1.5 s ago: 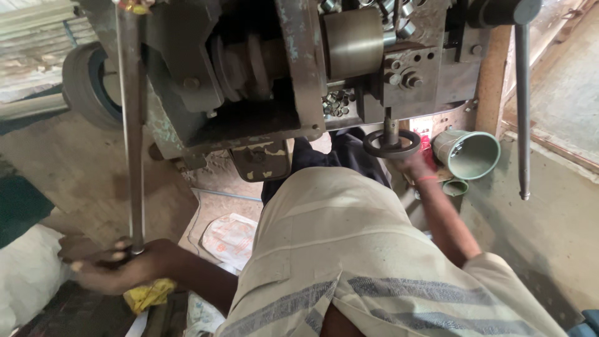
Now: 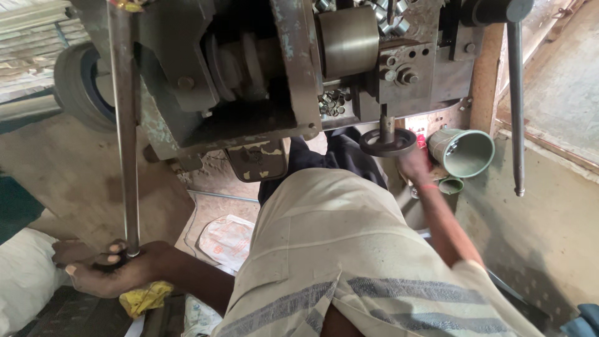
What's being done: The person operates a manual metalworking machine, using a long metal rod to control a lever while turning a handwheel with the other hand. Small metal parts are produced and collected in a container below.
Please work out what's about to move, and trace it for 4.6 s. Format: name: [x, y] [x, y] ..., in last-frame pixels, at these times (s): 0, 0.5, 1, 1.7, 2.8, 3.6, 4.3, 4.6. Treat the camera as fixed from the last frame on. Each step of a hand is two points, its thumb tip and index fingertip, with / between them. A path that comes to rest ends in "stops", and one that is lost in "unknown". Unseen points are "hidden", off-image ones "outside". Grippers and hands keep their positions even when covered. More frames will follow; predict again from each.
long shiny steel lever rod: [127, 131] [136, 129] [126, 129] [129, 130] [174, 131] [162, 170] [160, 160] [161, 151]
dark round handwheel: [387, 141] [389, 141] [387, 143] [389, 141] [388, 162] [362, 154] stops
left hand: [108, 247]/[76, 272] [123, 242]/[87, 265] [102, 247]/[68, 272] [108, 248]/[80, 272] [125, 232]/[128, 234] [198, 228]/[172, 212] [195, 228]/[176, 200] [197, 226]/[178, 199]
right hand: [393, 143]/[390, 139] [388, 148]/[377, 143] [368, 151]/[367, 145] [433, 131]/[407, 141] [372, 173]/[365, 170] [404, 153]/[424, 154] [403, 16]/outside [376, 24]/outside

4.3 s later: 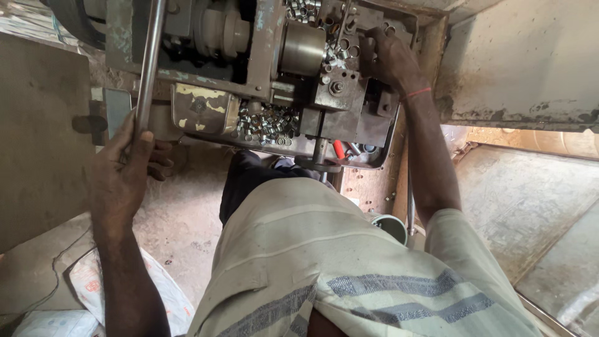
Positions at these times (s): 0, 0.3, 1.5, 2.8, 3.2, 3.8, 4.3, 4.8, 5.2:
long shiny steel lever rod: [152, 54] [158, 48] [151, 49] [155, 37] [155, 39] [150, 40] [132, 36] [122, 35] [115, 23]
left hand: [151, 134]/[139, 109] [152, 135]/[143, 108] [151, 136]/[140, 112] [152, 134]/[158, 130] [152, 132]/[156, 127] [149, 131]/[152, 126] [142, 137]/[142, 123] [144, 151]/[139, 110] [141, 162]/[138, 115]
right hand: [366, 64]/[371, 34] [347, 66]/[348, 41] [409, 12]/[404, 15] [354, 71]/[369, 63] [357, 76]/[372, 67] [338, 129]/[342, 127] [274, 111]/[280, 90] [275, 101]/[274, 76] [271, 76]/[276, 72]

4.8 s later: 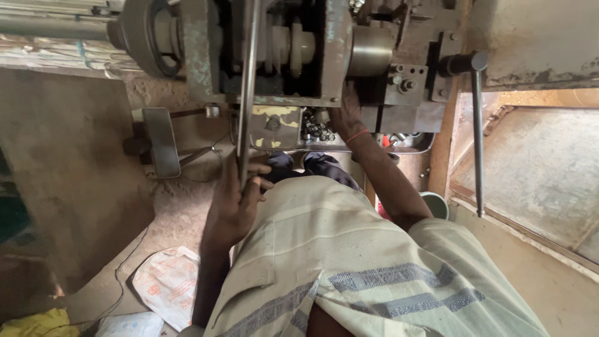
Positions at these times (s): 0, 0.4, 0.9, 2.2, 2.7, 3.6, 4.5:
long shiny steel lever rod: [248, 84] [244, 76] [240, 71] [212, 82] [102, 194] stops
gray lever handle with round hub: [478, 136] [478, 136] [478, 136] [465, 118] [333, 93] [195, 189] [345, 137]
left hand: [257, 179]/[247, 143] [254, 188]/[247, 148] [246, 187]/[243, 140] [224, 179]/[218, 163] [206, 182]/[199, 164] outside/[483, 316] [146, 209]/[150, 201]
right hand: [329, 107]/[328, 84] [322, 83]/[325, 78] [328, 84]/[327, 71] [452, 124]/[447, 132] [329, 104]/[343, 111] [257, 182]/[265, 172] [339, 147]/[356, 152]

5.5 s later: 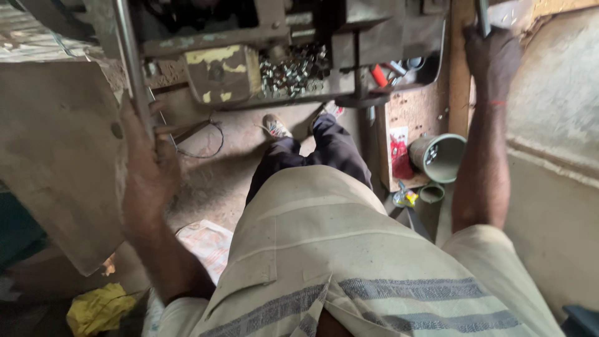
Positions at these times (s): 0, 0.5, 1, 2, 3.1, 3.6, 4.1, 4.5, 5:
long shiny steel lever rod: [130, 51] [172, 49] [169, 62] [134, 106] outside [100, 3] [101, 16] [75, 16] [59, 26]
dark round handwheel: [361, 99] [361, 99] [361, 99] [361, 99] [361, 99] [361, 99] [376, 90] [372, 90] [369, 92]
gray lever handle with round hub: [484, 23] hidden hidden outside [495, 44] [494, 45] [487, 56] stops
left hand: [161, 135]/[120, 87] [194, 113]/[159, 84] [189, 115]/[153, 74] [124, 154]/[136, 157] [26, 159]/[36, 139] [34, 180]/[45, 160] [24, 183]/[37, 160] outside/[12, 166] outside

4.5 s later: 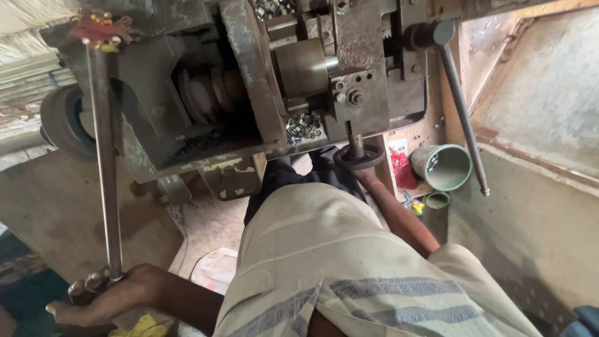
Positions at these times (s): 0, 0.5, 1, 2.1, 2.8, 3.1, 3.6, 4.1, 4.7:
long shiny steel lever rod: [106, 159] [94, 167] [94, 175] [94, 177] [91, 169] [97, 169] [94, 175] [106, 172] [98, 172]
dark round handwheel: [358, 155] [355, 159] [353, 161] stops
left hand: [52, 312]/[73, 291] [36, 314]/[45, 298] [40, 315]/[55, 296] [38, 314]/[59, 297] [35, 311]/[45, 290] [39, 315]/[66, 293] [39, 320]/[63, 299] [66, 310]/[57, 300] [32, 318]/[49, 294]
right hand: [336, 159]/[342, 153] [332, 179]/[329, 181] [335, 178]/[334, 176] [370, 163]/[359, 171] [388, 151]/[369, 170] [381, 153]/[367, 161] [363, 171]/[360, 166] [359, 171]/[355, 162] [335, 173]/[334, 169]

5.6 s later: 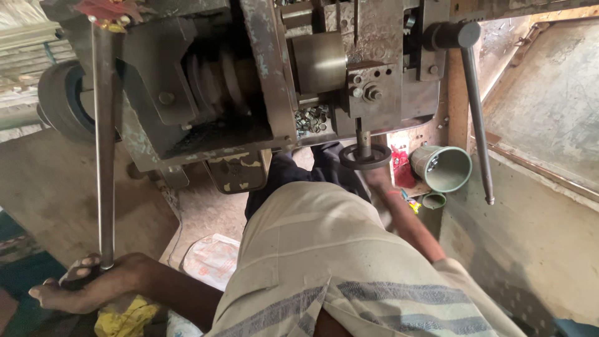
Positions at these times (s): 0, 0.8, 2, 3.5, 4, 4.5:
left hand: [43, 297]/[55, 272] [40, 294]/[53, 269] [35, 295]/[53, 271] [44, 294]/[45, 266] [39, 290]/[54, 264] [66, 288]/[55, 277]
right hand: [363, 158]/[359, 152] [356, 168]/[353, 159] [341, 165]/[343, 156] [403, 145]/[377, 146] [342, 162]/[344, 155] [354, 164]/[350, 162]

